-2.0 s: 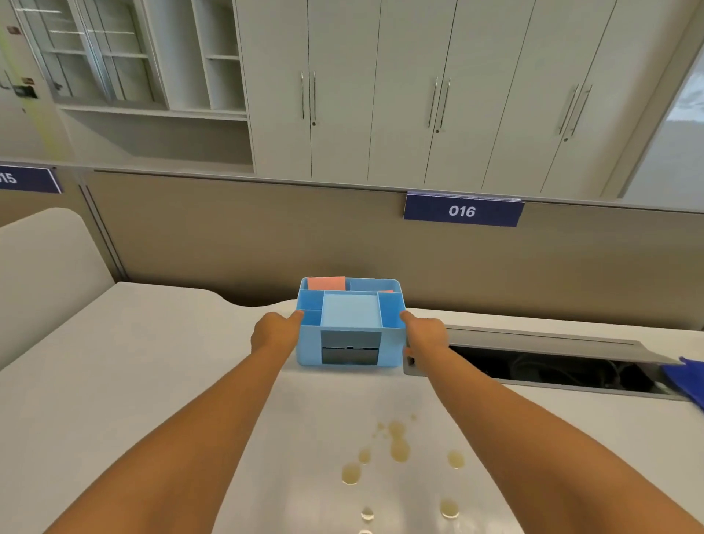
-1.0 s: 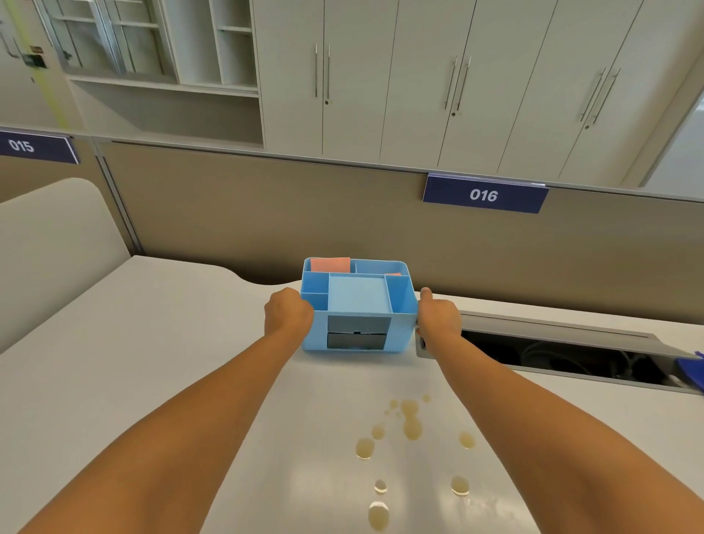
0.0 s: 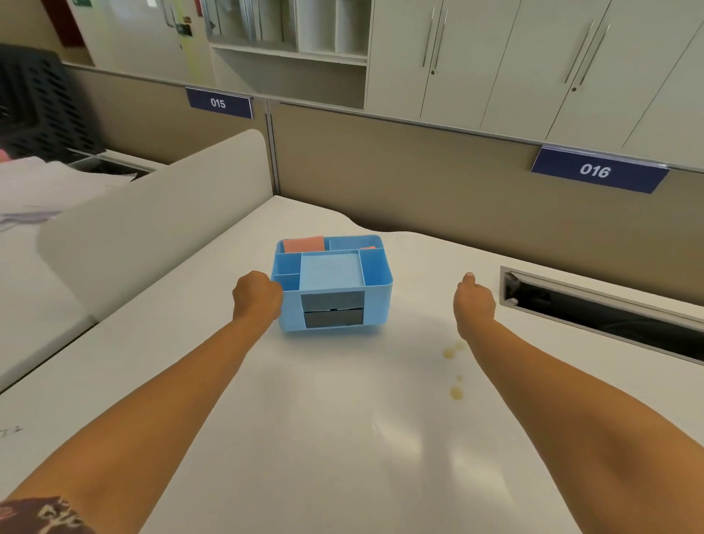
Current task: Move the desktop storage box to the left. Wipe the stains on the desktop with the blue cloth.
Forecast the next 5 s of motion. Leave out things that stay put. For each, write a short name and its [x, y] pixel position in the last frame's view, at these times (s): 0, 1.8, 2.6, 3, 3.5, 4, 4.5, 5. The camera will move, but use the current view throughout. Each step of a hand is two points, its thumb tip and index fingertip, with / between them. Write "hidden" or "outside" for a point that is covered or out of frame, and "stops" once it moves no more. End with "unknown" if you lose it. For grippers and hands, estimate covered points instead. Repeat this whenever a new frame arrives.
light blue desktop storage box: [331, 283] [259, 281] stops
left hand: [269, 292]/[270, 296] [241, 302]/[220, 304] [411, 302]/[405, 290] [493, 329]/[488, 317] [656, 386]/[642, 370] outside outside outside
right hand: [469, 277]/[458, 292] [481, 292]/[462, 313] [471, 306]/[460, 323] [551, 333]/[539, 341] outside outside outside outside

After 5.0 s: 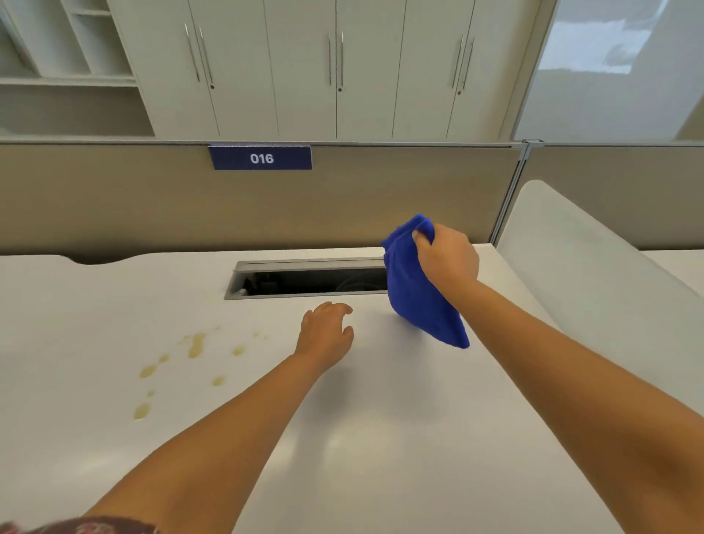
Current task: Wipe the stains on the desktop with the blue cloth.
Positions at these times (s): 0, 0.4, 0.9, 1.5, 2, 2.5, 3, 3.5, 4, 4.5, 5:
dark blue cloth: [420, 284] [295, 312] [207, 382] [201, 402] [233, 398] [266, 374] [283, 375] [269, 386] [287, 379] [244, 362] [271, 356]
left hand: [350, 322]/[349, 305] [155, 387]/[163, 364] [69, 430]/[81, 401] [67, 428]/[83, 403] [85, 428]/[77, 392] [83, 425]/[80, 395] [78, 424]/[81, 393] [67, 418]/[62, 386] [59, 410]/[39, 386] stops
right hand: [423, 228]/[420, 247] [274, 244]/[282, 264] [143, 432]/[152, 441] [120, 406]/[155, 397] [147, 381]/[216, 351] [195, 364]/[241, 331] [202, 367]/[264, 328] [190, 398]/[232, 344] [251, 322]/[309, 342] [177, 349]/[187, 317] [206, 340]/[216, 311]

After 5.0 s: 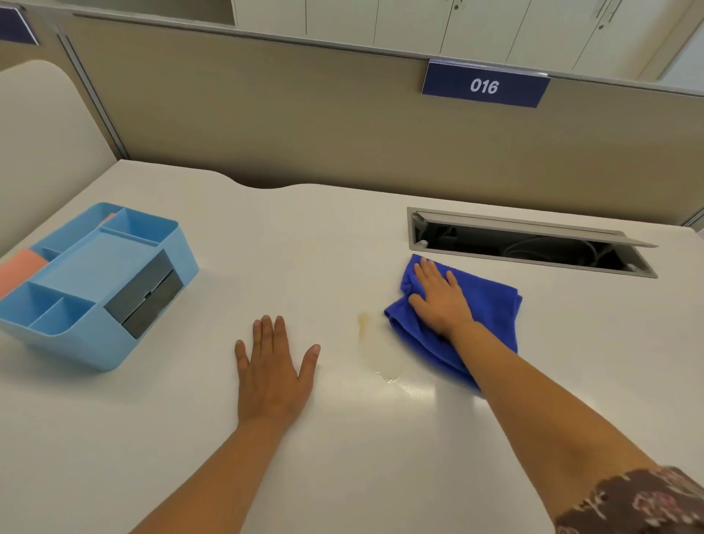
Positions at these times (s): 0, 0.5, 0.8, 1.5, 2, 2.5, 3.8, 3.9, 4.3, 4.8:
dark blue cloth: [458, 317] [390, 356] [434, 422] [440, 420] [392, 436] [466, 383] [392, 382] [366, 402] [457, 503] [538, 468]
left hand: [309, 344]/[274, 314] [298, 334]/[269, 306] [290, 330]/[266, 303] [289, 377]/[263, 344] [283, 374]/[261, 342] [283, 370]/[259, 339] [279, 373]/[259, 342] [272, 372]/[256, 342] [274, 374]/[256, 344] [280, 372]/[258, 344]
right hand: [414, 293]/[418, 262] [349, 356]/[322, 322] [391, 432]/[354, 395] [398, 343]/[458, 339] [314, 425]/[329, 359] [403, 343]/[434, 308] [321, 365]/[342, 314] [292, 394]/[311, 335] [372, 494]/[374, 414] [472, 402]/[521, 365]

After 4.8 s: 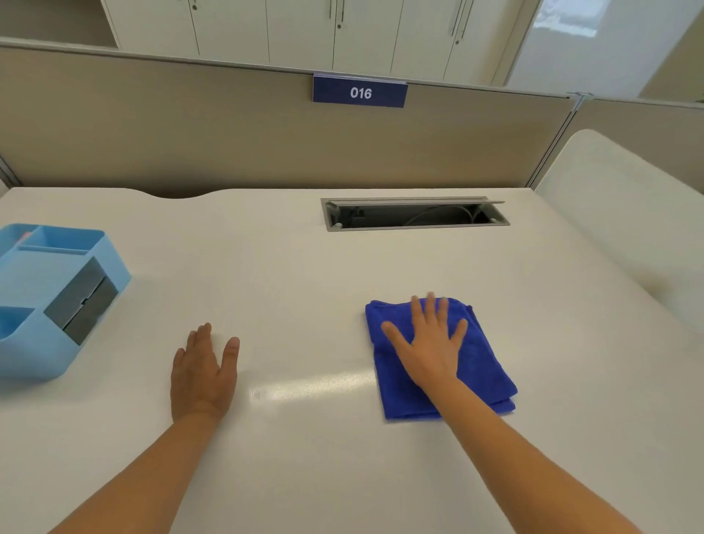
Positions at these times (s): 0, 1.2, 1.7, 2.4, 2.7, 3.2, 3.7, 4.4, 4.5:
dark blue cloth: [438, 359] [330, 318] [416, 283] [271, 279] [282, 345] [398, 352] [275, 351] [475, 321] [464, 328]
left hand: [230, 340]/[204, 325] [243, 336]/[206, 314] [241, 335]/[206, 314] [233, 333]/[195, 307] [216, 343]/[178, 319] [227, 365]/[197, 335] [221, 356]/[192, 329] [240, 355]/[210, 328] [241, 354]/[210, 327]
right hand: [387, 326]/[418, 295] [295, 324]/[317, 285] [377, 274]/[416, 253] [225, 298]/[234, 264] [232, 368]/[229, 332] [357, 356]/[356, 322] [224, 368]/[230, 331] [436, 308]/[452, 292] [421, 311]/[440, 295]

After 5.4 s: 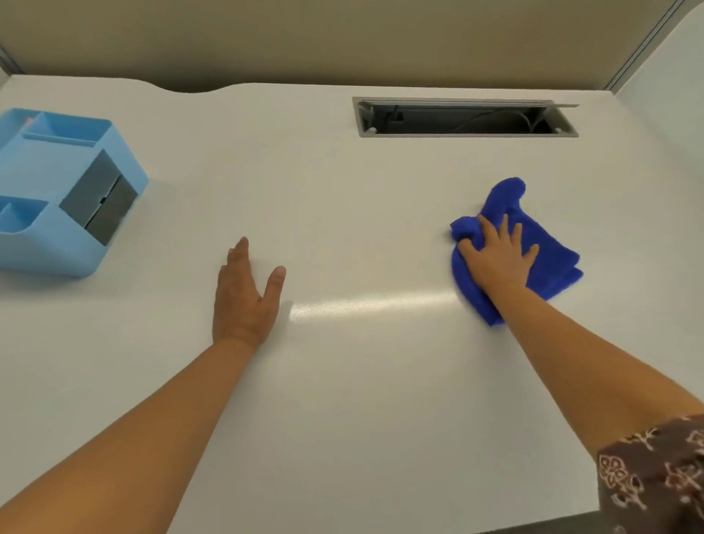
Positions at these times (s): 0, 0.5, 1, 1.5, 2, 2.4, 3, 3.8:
dark blue cloth: [514, 253] [384, 314] [423, 213] [479, 295] [416, 219] [490, 264] [367, 219] [388, 302]
left hand: [275, 267]/[240, 236] [280, 265]/[244, 236] [275, 267]/[242, 238] [284, 268]/[244, 237] [282, 269]/[253, 242] [284, 270]/[252, 243] [278, 268]/[247, 237] [285, 269]/[248, 237]
right hand: [465, 242]/[480, 220] [331, 313]/[343, 271] [376, 208]/[391, 185] [424, 283]/[446, 253] [365, 215]/[384, 191] [435, 250]/[459, 227] [320, 224]/[329, 197] [335, 310]/[340, 269]

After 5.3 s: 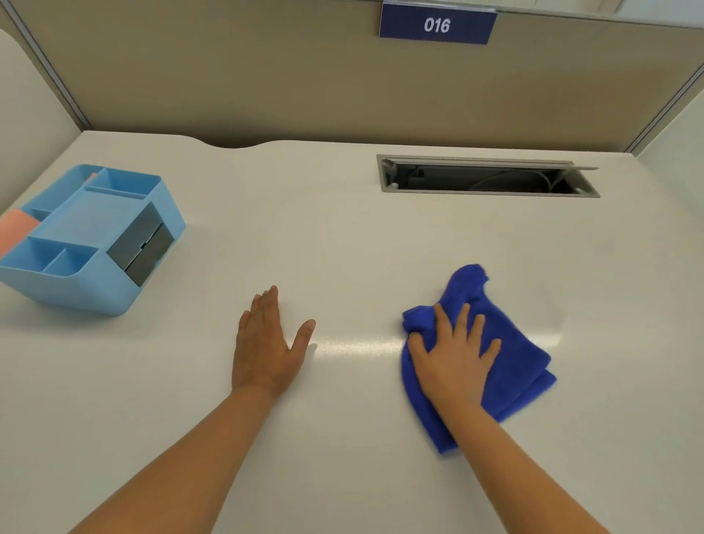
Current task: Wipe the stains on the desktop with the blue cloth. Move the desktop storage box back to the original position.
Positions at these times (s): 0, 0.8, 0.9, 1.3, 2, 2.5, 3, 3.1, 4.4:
light blue desktop storage box: [90, 238] [90, 238] [90, 238] [90, 238] [87, 236] [98, 240] [222, 178] [246, 163] [335, 152]
dark blue cloth: [475, 358] [448, 333] [449, 333] [436, 347] stops
left hand: [306, 318]/[269, 284] [302, 322]/[274, 292] [302, 322]/[275, 292] [278, 314]/[267, 290] [58, 262]/[56, 296] [82, 276]/[68, 277] [182, 210]/[173, 199] [200, 187]/[195, 178] [292, 147]/[288, 143]
right hand: [416, 334]/[438, 306] [391, 314]/[420, 288] [389, 314]/[421, 286] [361, 279]/[368, 261] [176, 196]/[186, 205] [180, 183]/[184, 190] [316, 170]/[314, 183] [351, 170]/[349, 186] [379, 162]/[376, 156]

